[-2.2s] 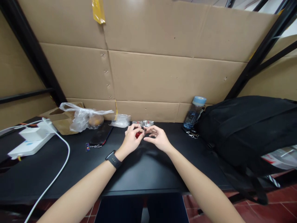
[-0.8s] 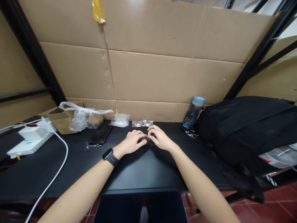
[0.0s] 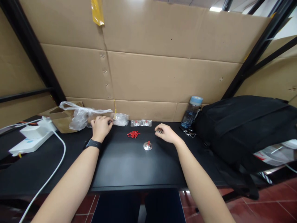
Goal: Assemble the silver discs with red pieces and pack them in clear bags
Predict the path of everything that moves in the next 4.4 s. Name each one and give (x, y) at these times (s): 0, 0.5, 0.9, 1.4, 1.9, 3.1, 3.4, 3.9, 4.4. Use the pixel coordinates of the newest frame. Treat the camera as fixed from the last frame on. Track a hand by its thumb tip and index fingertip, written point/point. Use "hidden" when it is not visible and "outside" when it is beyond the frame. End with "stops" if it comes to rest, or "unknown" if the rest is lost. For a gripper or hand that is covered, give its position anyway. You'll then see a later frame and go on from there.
silver disc: (159, 132) (159, 133) (159, 132) (159, 131) (154, 128) (142, 130) (142, 130) (142, 130) (141, 136)
small red piece: hidden hidden hidden hidden (137, 128) (138, 130) (140, 130) (143, 130) (143, 135)
small clear bag: (120, 120) (142, 123) hidden hidden hidden hidden hidden hidden hidden
left hand: (112, 122)/(112, 123) (143, 130)/(144, 130) (133, 136)/(135, 135) (135, 136)/(134, 136) (136, 130)/(136, 130) (140, 129)/(141, 129) (140, 130)/(141, 130) (141, 130)/(141, 131) (144, 137)/(145, 135)
right hand: (156, 134)/(155, 132) (159, 136)/(157, 132) (159, 135)/(157, 132) (159, 134)/(157, 129) (152, 132)/(152, 124) (141, 135)/(143, 129) (141, 135)/(144, 130) (144, 131)/(144, 133) (145, 134)/(145, 135)

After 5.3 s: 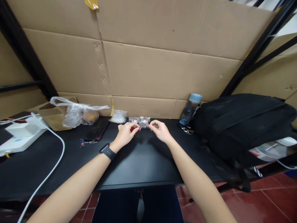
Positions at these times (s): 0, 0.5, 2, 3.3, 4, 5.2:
silver disc: (149, 126) (142, 130) (154, 138) (148, 132) hidden hidden
small red piece: (148, 125) hidden (156, 135) hidden hidden hidden
small clear bag: hidden hidden (147, 130) (145, 134) (148, 135) (145, 136)
left hand: (139, 129)/(140, 129) (140, 128)/(141, 128) (144, 143)/(149, 140) (142, 146)/(149, 143) (142, 138)/(144, 135) (141, 141)/(144, 136)
right hand: (148, 126)/(150, 128) (144, 129)/(143, 124) (154, 144)/(153, 138) (148, 135)/(148, 129) (156, 133)/(150, 129) (152, 137)/(146, 135)

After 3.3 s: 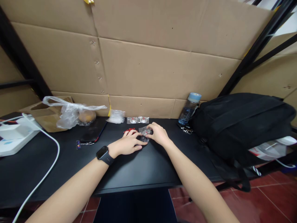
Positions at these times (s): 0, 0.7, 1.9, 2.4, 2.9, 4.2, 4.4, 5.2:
small red piece: hidden hidden hidden hidden hidden hidden (131, 137) (137, 134)
small clear bag: (144, 134) (147, 135) (144, 137) (144, 133) (144, 130) (140, 119) (144, 119) (144, 119)
left hand: (141, 147)/(148, 144) (141, 139)/(143, 136) (139, 142)/(143, 137) (140, 132)/(139, 136) (139, 132)/(140, 134) (129, 136)/(130, 135) (128, 137)/(130, 139) (135, 134)/(137, 136)
right hand: (147, 136)/(147, 130) (155, 133)/(149, 130) (151, 138)/(145, 136) (148, 131)/(147, 129) (148, 132)/(148, 129) (144, 119)/(145, 116) (150, 123)/(150, 120) (152, 131)/(150, 124)

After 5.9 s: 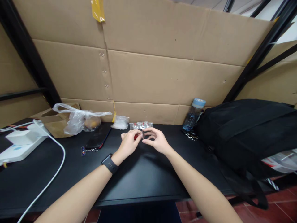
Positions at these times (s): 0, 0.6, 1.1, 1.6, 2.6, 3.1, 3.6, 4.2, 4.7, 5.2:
silver disc: (143, 135) (142, 135) (143, 136) (145, 141) (150, 149) stops
silver disc: hidden hidden hidden hidden (160, 137) (148, 132) (144, 134) (143, 136) (143, 146) (142, 156)
small red piece: (140, 134) (141, 134) (145, 135) (147, 139) (151, 146) stops
small red piece: hidden hidden hidden hidden (128, 133) (142, 133) (141, 134) (144, 134) (144, 142) (143, 154)
left hand: (141, 136)/(142, 137) (141, 136)/(143, 138) (144, 136)/(144, 139) (148, 143)/(149, 141) (128, 135)/(128, 135) (142, 135)/(142, 135) (142, 136)/(143, 136) (142, 135)/(144, 133) (144, 143)/(144, 145) (133, 135)/(134, 134)
right hand: (143, 141)/(144, 131) (143, 142)/(145, 134) (147, 138)/(145, 137) (149, 138)/(149, 140) (160, 139)/(158, 136) (148, 138)/(148, 130) (143, 140)/(146, 136) (146, 137)/(147, 139) (151, 135)/(151, 135) (159, 138)/(157, 136)

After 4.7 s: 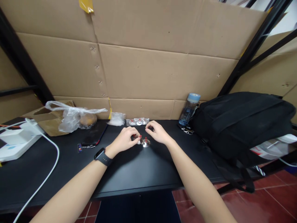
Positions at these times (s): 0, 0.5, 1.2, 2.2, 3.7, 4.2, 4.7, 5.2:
silver disc: (146, 143) (146, 143) (146, 143) (146, 143) (145, 144) (143, 142) (141, 130) (147, 127)
silver disc: (139, 141) (138, 150) (138, 150) (138, 150) (140, 152) (136, 139) (138, 130) hidden
small red piece: (146, 139) (146, 139) (146, 139) (146, 139) hidden (145, 140) (143, 128) (149, 125)
small red piece: (140, 137) (139, 149) (139, 149) (139, 149) (140, 148) (136, 135) (136, 128) hidden
small clear bag: hidden (117, 118) (120, 116) (137, 128) (143, 131) stops
left hand: (139, 138)/(140, 140) (129, 131)/(131, 129) (122, 122)/(123, 120) (132, 129)/(133, 122) (140, 149)/(141, 152) (136, 136)/(136, 139) (138, 129)/(137, 130) (139, 132)/(140, 132)
right hand: (147, 130)/(146, 130) (155, 133)/(153, 131) (154, 132)/(152, 130) (144, 133)/(138, 132) (146, 144)/(144, 140) (145, 141)/(145, 142) (141, 129)/(143, 129) (146, 130)/(144, 121)

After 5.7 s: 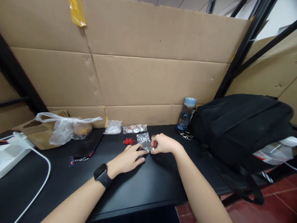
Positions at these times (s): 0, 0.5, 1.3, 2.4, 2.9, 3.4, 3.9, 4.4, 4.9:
small clear bag: (144, 140) (143, 143) (144, 146) (142, 144) (143, 144) (141, 140) (139, 140) (141, 138) (135, 132)
left hand: (144, 159)/(150, 153) (142, 162)/(150, 158) (140, 162)/(149, 157) (136, 145)/(138, 144) (137, 147)/(141, 145) (134, 140)/(137, 143) (134, 138)/(135, 142) (137, 140)/(138, 144) (131, 134)/(130, 136)
right hand: (153, 154)/(153, 148) (151, 155)/(151, 150) (146, 146)/(147, 140) (151, 144)/(146, 141) (149, 145)/(146, 144) (146, 139)/(145, 141) (142, 141)/(143, 138) (143, 136)/(145, 138) (144, 136)/(143, 133)

